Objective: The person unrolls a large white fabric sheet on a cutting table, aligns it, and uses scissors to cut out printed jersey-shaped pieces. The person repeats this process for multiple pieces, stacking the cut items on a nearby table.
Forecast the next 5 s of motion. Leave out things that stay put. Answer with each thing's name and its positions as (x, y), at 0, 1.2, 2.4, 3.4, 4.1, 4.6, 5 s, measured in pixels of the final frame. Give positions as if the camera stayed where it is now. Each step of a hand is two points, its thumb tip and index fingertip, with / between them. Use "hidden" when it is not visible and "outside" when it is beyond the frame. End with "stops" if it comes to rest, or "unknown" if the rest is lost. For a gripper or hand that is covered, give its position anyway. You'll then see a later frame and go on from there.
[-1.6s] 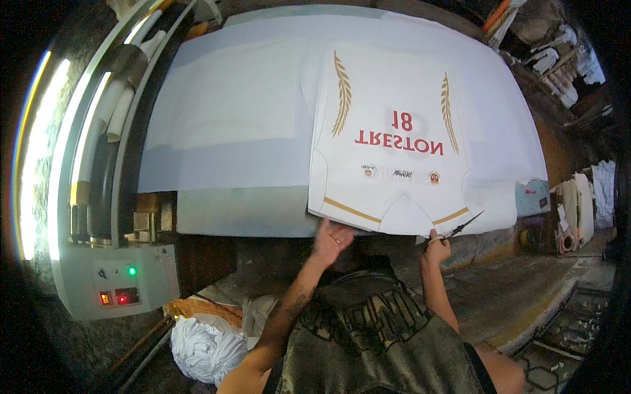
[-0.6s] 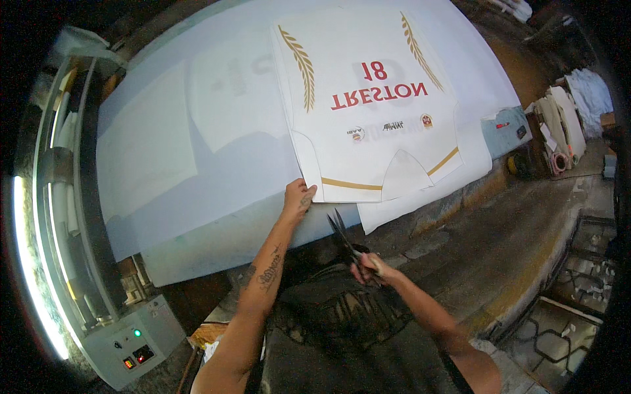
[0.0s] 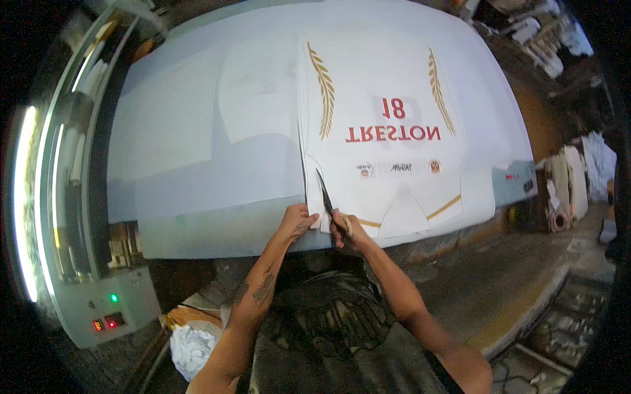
black-handled scissors: (329, 209) (238, 224) (263, 248) stops
number 18 jersey print sheet: (388, 136) (378, 120) (407, 132) (496, 145) (527, 143) stops
large blank cream sheet: hidden hidden hidden (540, 108) (576, 114) (581, 163) (587, 156)
left hand: (318, 215)/(316, 212) (151, 246)/(137, 246) unknown
right hand: (335, 212)/(337, 233) (276, 224)/(279, 214) (403, 237)/(404, 239) (508, 158)/(505, 156) (520, 182)/(516, 174) (580, 181)/(578, 175) (593, 165)/(592, 163)

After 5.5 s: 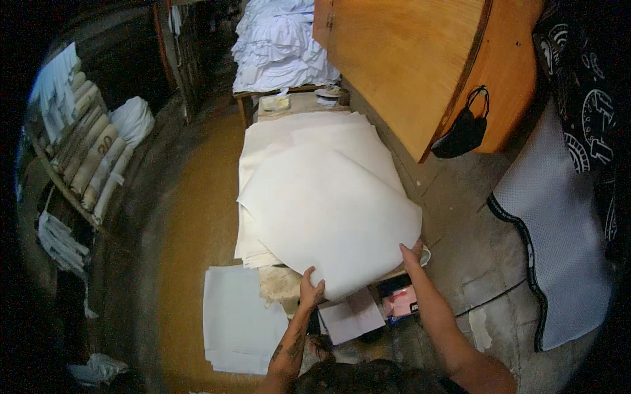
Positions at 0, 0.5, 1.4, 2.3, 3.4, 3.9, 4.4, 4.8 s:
large blank cream sheet: (330, 217) (338, 181) (316, 190) stops
left hand: (323, 281)/(312, 268) (297, 217)/(290, 206) outside outside unknown
right hand: (401, 244)/(410, 237) (378, 238)/(386, 231) (354, 219)/(358, 205) unknown

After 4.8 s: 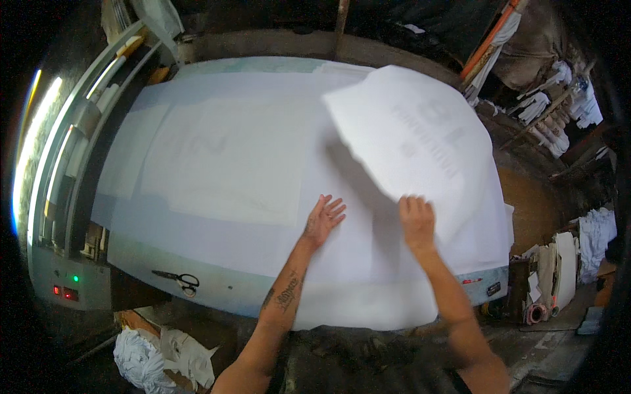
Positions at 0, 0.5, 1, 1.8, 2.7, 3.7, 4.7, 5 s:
number 18 jersey print sheet: (419, 143) (417, 185) (416, 183) (411, 182) (378, 184) (399, 174) (445, 177) (469, 185)
left hand: (321, 198)/(328, 197) (333, 226)/(318, 217) (354, 248)/(358, 245) (315, 231)/(299, 223) (313, 260)/(294, 251) (294, 220)/(286, 217) (416, 225)/(405, 217) (441, 232)/(433, 221)
right hand: (407, 209)/(407, 199) (405, 273)/(405, 268) (381, 261)/(379, 257) (381, 220)/(379, 213) (517, 240)/(520, 245) (471, 230)/(473, 226) (489, 233)/(491, 230) (502, 236)/(506, 230)

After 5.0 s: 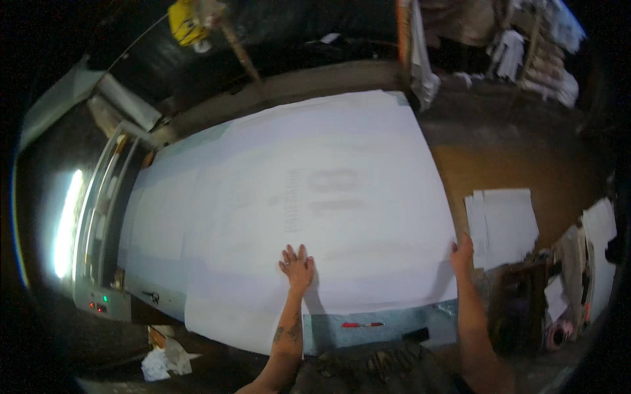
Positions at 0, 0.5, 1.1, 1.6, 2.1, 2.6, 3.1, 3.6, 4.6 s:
number 18 jersey print sheet: (330, 197) (337, 201) (337, 201) (337, 201) (328, 202) (381, 193) (394, 190) stops
number 16 jersey print sheet: (242, 330) (242, 330) (242, 330) (242, 330) (242, 330) (242, 330) (242, 330) (242, 330) (249, 342)
red pen-shaped cutter: (361, 324) (361, 324) (431, 260) (440, 250) (410, 262) (424, 246) (434, 242) (425, 245) (363, 337)
left hand: (310, 258)/(300, 247) (331, 268)/(321, 253) (326, 269)/(317, 253) (324, 271)/(315, 255) (330, 258)/(317, 244) (397, 256)/(389, 242) unknown
right hand: (456, 246)/(462, 236) (388, 315)/(392, 308) (420, 265)/(424, 259) (433, 251)/(435, 249) (408, 255)/(411, 248) (415, 244)/(424, 231) (423, 240)/(434, 228) (419, 241)/(426, 230) (377, 330)/(378, 321)

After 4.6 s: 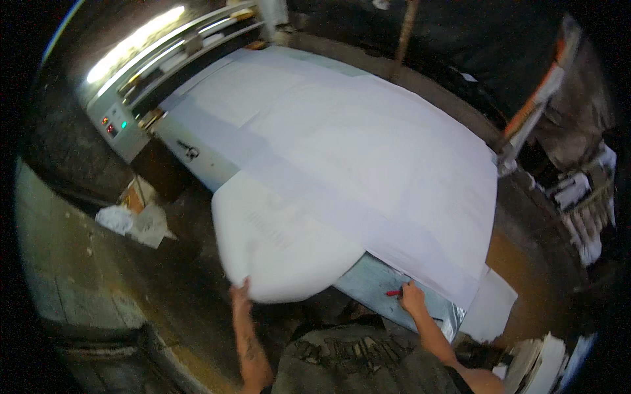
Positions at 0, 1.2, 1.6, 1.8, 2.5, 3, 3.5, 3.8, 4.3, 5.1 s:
black-handled scissors: (188, 150) (188, 150) (188, 150) (188, 150) (188, 150) (188, 150) (188, 150) (188, 150) (188, 150) (201, 167)
number 16 jersey print sheet: (281, 241) (343, 150) (380, 180) (367, 189) (318, 153) (265, 120) (250, 112) (251, 116) (251, 118) (240, 110)
left hand: (248, 278)/(245, 278) (419, 208)/(421, 200) (331, 227)/(335, 219) (290, 191)/(284, 182) (273, 150)/(268, 130) (214, 139)/(212, 131) (204, 136)/(208, 127) (205, 137)/(210, 126) (205, 133)/(209, 125) (197, 138)/(207, 142)
right hand: (400, 297)/(405, 290) (434, 232)/(427, 231) (448, 233)/(430, 223) (399, 238)/(398, 235) (332, 222)/(336, 219) (289, 177)/(294, 182) (265, 173)/(271, 176) (260, 177)/(267, 185) (258, 179)/(262, 185) (208, 186)/(211, 180)

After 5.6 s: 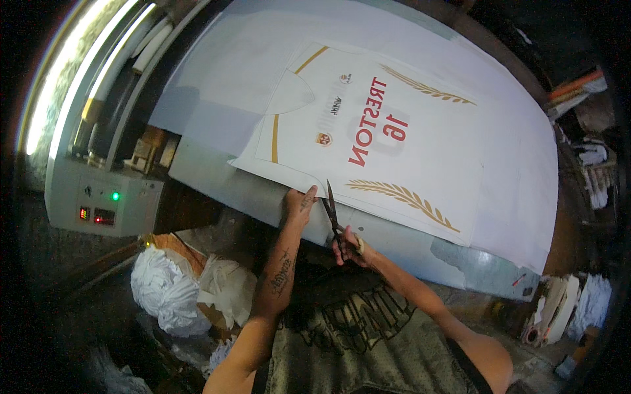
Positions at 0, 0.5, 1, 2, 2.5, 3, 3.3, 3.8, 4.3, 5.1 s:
black-handled scissors: (335, 222) (328, 185) (298, 187) (276, 206) (303, 220) (377, 219) (401, 226) (408, 217) (408, 196) (312, 192)
number 16 jersey print sheet: (370, 133) (368, 130) (372, 118) (370, 122) (370, 122) (372, 127) (377, 125) (377, 126) (377, 130) (377, 131)
white paper strip: hidden hidden hidden (272, 201) (199, 262) hidden hidden hidden hidden hidden
left hand: (317, 188)/(311, 182) (323, 198)/(317, 192) (273, 202)/(257, 220) (275, 188)/(275, 187) (219, 263)/(216, 258) (254, 249)/(254, 247) (297, 204)/(296, 203) (315, 188)/(314, 189) (286, 162)/(287, 161) (290, 177)/(290, 177)
right hand: (347, 227)/(338, 249) (334, 189)/(354, 197) (309, 202)/(329, 199) (280, 221)/(287, 240) (301, 228)/(313, 232) (363, 220)/(364, 223) (380, 232)/(380, 240) (388, 227)/(392, 233) (398, 219)/(406, 224) (320, 207)/(328, 225)

